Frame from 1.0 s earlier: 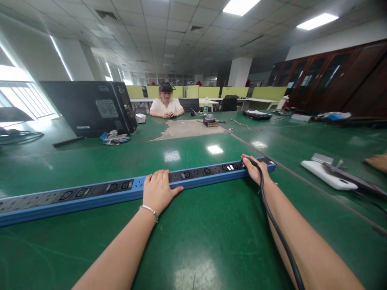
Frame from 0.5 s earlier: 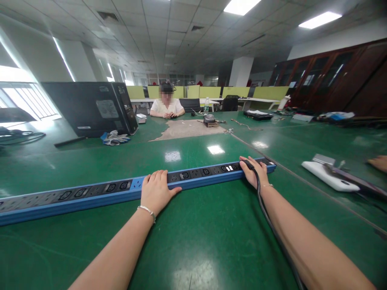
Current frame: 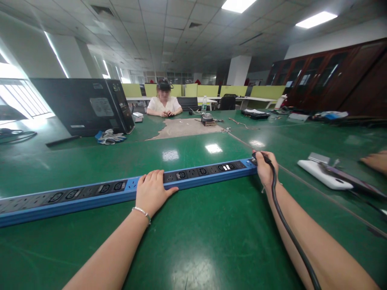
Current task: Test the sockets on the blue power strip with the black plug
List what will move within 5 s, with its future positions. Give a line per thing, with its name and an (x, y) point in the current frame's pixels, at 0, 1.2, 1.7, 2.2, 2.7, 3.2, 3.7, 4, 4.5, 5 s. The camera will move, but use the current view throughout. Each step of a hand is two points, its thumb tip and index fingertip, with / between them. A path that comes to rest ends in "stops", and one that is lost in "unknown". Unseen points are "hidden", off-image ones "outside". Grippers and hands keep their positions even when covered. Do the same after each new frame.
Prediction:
black plug with cable: (257, 155) (250, 162) (244, 161) (242, 163) (242, 162) (223, 162) (216, 166) stops
right hand: (257, 154)/(257, 152) (250, 160)/(250, 158) (243, 159)/(242, 158) (241, 161)/(240, 159) (241, 163)/(240, 161) (225, 160)/(223, 156) (214, 164)/(213, 161) (212, 168)/(211, 162) stops

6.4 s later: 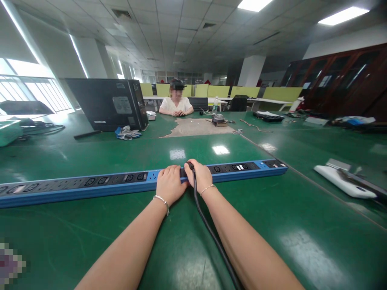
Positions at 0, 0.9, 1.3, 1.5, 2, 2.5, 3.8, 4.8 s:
black plug with cable: (189, 167) (188, 173) (188, 173) (187, 172) (179, 164) (148, 170) (148, 171) (113, 178)
left hand: (186, 179)/(182, 169) (186, 178)/(190, 165) (187, 174)/(190, 166) (188, 173)/(190, 166) (182, 164)/(179, 157) (152, 172)/(151, 164) (149, 172)/(149, 164) (116, 181)/(117, 172)
right hand: (185, 164)/(186, 164) (190, 181)/(189, 166) (198, 187)/(190, 169) (199, 185)/(189, 169) (196, 185)/(189, 170) stops

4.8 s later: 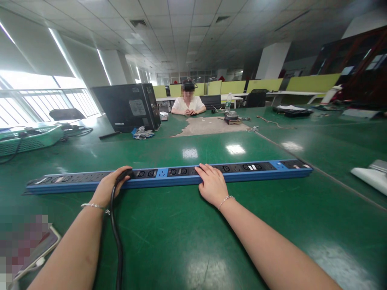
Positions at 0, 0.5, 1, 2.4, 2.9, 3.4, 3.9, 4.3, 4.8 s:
black plug with cable: (127, 173) (128, 173) (128, 174) (161, 171) (161, 172) (181, 165) (192, 165) (192, 166) (193, 168)
left hand: (130, 176)/(131, 168) (130, 176)/(131, 169) (131, 177)/(131, 169) (164, 174)/(165, 167) (164, 175)/(164, 168) (184, 168)/(183, 160) (195, 167)/(195, 162) (196, 168)/(195, 162) (197, 170)/(197, 164)
right hand: (203, 181)/(196, 168) (203, 181)/(196, 168) (203, 181)/(196, 168) (202, 181)/(196, 168) (208, 179)/(203, 165) stops

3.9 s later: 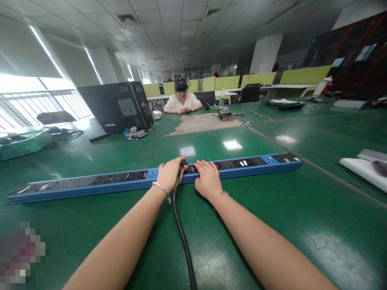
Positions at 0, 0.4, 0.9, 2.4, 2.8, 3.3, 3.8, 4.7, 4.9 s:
black plug with cable: (183, 164) (182, 166) (184, 167) (185, 173) (199, 146) (230, 160) (229, 165) (230, 163) (230, 162)
left hand: (186, 166)/(186, 161) (186, 167)/(185, 161) (188, 169)/(188, 163) (183, 177)/(182, 166) (191, 180)/(183, 165) (186, 179)/(183, 167) (188, 179)/(187, 167) (192, 181)/(195, 170) (190, 180)/(195, 170)
right hand: (199, 176)/(194, 165) (199, 176)/(194, 165) (199, 176)/(194, 165) (187, 173)/(180, 168) (201, 150)/(196, 146) (233, 163)/(229, 156) (229, 168)/(223, 161) (229, 166)/(225, 159) (231, 163)/(226, 156)

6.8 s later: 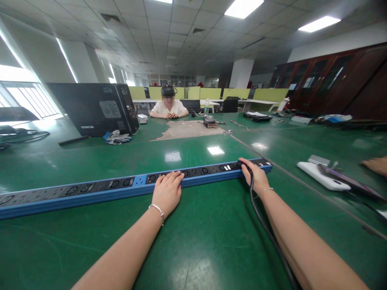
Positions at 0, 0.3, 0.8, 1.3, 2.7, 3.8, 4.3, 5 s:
black plug with cable: (242, 164) (256, 156) (251, 162) (251, 163) (244, 164) (216, 165) (217, 167) (220, 161)
right hand: (242, 166)/(238, 160) (260, 159)/(257, 153) (252, 162)/(249, 158) (252, 165)/(249, 159) (243, 166)/(240, 160) (217, 165)/(213, 159) (217, 167)/(213, 162) (222, 164)/(219, 156)

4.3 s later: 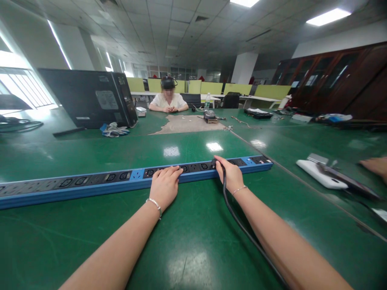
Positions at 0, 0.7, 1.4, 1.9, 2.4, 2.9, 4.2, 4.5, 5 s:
black plug with cable: (216, 163) (220, 157) (176, 165) (169, 167) (170, 171) (173, 169) (172, 169) (173, 170) (165, 160)
left hand: (177, 179)/(183, 171) (176, 179)/(179, 167) (174, 179)/(163, 161) (168, 174)/(166, 158) (169, 171)/(169, 158) (172, 172)/(174, 164) (172, 172)/(173, 165) (172, 173)/(173, 165) (169, 163)/(165, 156)
right hand: (217, 163)/(213, 158) (222, 160)/(219, 152) (176, 162)/(172, 159) (168, 164)/(166, 163) (171, 172)/(169, 162) (178, 184)/(176, 166) (151, 209)/(146, 204) (178, 177)/(172, 169) (188, 173)/(183, 166)

